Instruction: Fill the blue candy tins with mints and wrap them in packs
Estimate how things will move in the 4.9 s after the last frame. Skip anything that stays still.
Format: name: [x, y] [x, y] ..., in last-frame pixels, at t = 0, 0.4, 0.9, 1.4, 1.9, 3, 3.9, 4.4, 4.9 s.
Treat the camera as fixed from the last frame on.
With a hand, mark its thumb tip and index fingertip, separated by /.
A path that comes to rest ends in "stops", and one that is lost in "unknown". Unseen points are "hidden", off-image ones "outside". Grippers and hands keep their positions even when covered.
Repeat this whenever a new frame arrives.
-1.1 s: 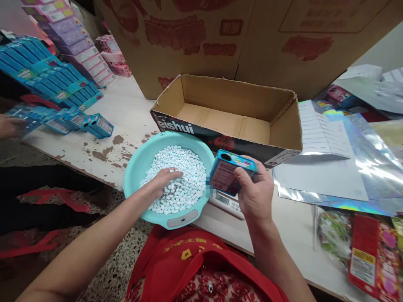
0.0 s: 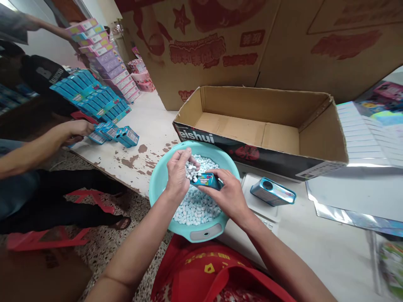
blue candy tin: [206, 180] [207, 179] [209, 180] [223, 179] [218, 170] [204, 182] [209, 182] [209, 181] [262, 193]
left hand: [192, 148]/[189, 157] [196, 149]/[195, 157] [197, 150]/[196, 156] [194, 151]/[195, 153] [212, 193]/[210, 192] [187, 151]/[186, 160] [196, 151]/[195, 159] [199, 153]/[194, 160] [205, 190]/[202, 188]
right hand: [199, 185]/[203, 174] [201, 184]/[206, 174] [203, 184]/[209, 173] [218, 185]/[224, 172] [218, 175]/[225, 164] [198, 185]/[202, 175] [203, 186]/[206, 176] [204, 187]/[208, 177] [259, 201]/[271, 185]

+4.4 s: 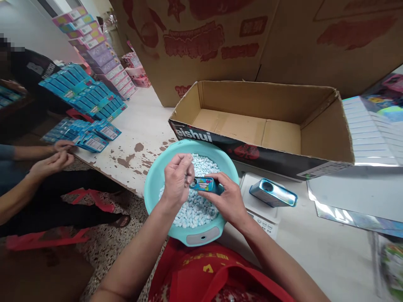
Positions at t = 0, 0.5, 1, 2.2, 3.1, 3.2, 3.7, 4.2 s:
blue candy tin: [205, 185] [261, 200] [339, 236] [345, 240] stops
blue candy tin: [273, 194] [273, 194] [273, 194] [212, 189] [231, 187] [241, 186] [271, 190] [271, 192]
left hand: [194, 155]/[190, 162] [202, 192]/[200, 190] [201, 186]/[197, 192] [189, 167]/[199, 169] [208, 173]/[212, 175] [206, 171]/[211, 175] [211, 192]/[211, 183] [212, 194]/[211, 185]
right hand: [200, 190]/[205, 179] [258, 208]/[272, 190] [341, 236]/[372, 241] [213, 190]/[207, 181] [231, 190]/[230, 177] [241, 191]/[244, 178] [269, 193]/[282, 187] [310, 216]/[316, 209]

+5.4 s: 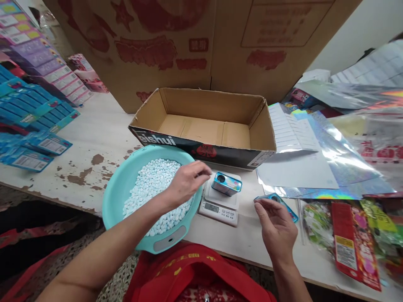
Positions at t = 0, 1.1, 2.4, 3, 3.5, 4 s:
blue candy tin: [281, 206] [230, 182] [230, 183] [35, 141] [89, 143] [115, 130]
blue candy tin: [227, 184] [111, 158] stops
shallow open cardboard box with black sides: [203, 128] [203, 128] [203, 128] [203, 128] [210, 124] [214, 124]
left hand: [208, 175]/[209, 179] [114, 155]/[107, 158] [176, 199]/[177, 191] [74, 159]/[47, 155] [90, 154]/[79, 160] unknown
right hand: [256, 205]/[261, 201] [224, 184]/[232, 172] [229, 188]/[237, 181] [221, 157]/[228, 141] [232, 150]/[227, 154] [227, 151]/[228, 151]

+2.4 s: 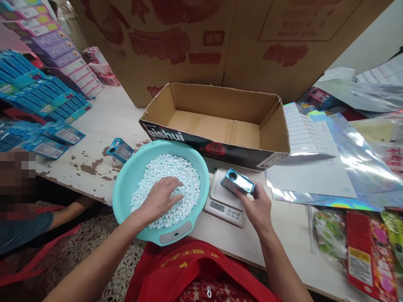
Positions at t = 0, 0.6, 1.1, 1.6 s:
blue candy tin: [239, 183] [59, 127] [104, 135] [128, 124]
shallow open cardboard box with black sides: [215, 127] [215, 127] [222, 121] [226, 121]
left hand: [183, 195]/[184, 187] [90, 149]/[65, 144] [102, 146]/[93, 151] unknown
right hand: [238, 188]/[246, 182] [232, 156]/[241, 140] [243, 150]/[238, 153] [238, 150]/[239, 150]

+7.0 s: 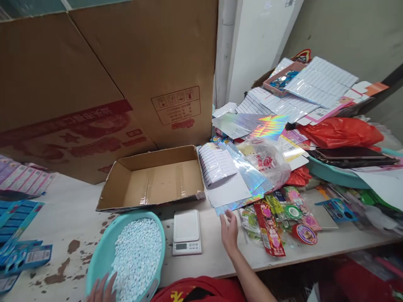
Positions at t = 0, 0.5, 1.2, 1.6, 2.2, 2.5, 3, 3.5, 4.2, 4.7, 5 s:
white lined label sheets with foil backing: [216, 163] [214, 164] [138, 185] [135, 200] [135, 199] [131, 198] [120, 202] [120, 162] [159, 184] stops
holographic foil sheet: [246, 169] [246, 169] [245, 168] [246, 167] [236, 155] [254, 122] [187, 168] [184, 171] stops
right hand: [223, 214]/[226, 210] [210, 164]/[209, 166] [242, 177]/[241, 175] [241, 179]/[244, 181] [257, 161]/[257, 160] [284, 147]/[283, 147] [201, 171]/[205, 175] [207, 196]/[211, 189] [196, 263]/[192, 258] [195, 266]/[191, 259] [195, 266]/[191, 252]

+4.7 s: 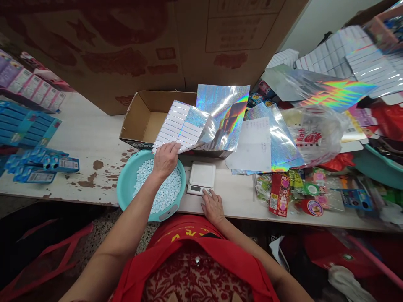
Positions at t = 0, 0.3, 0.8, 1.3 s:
white digital scale: [201, 179] [201, 179] [203, 179] [235, 186]
left hand: [176, 152]/[181, 144] [182, 152]/[183, 141] [206, 171]/[195, 164] [229, 187]/[225, 173]
right hand: [204, 202]/[201, 197] [204, 202]/[203, 193] [208, 193]/[214, 183] [242, 202]/[252, 193]

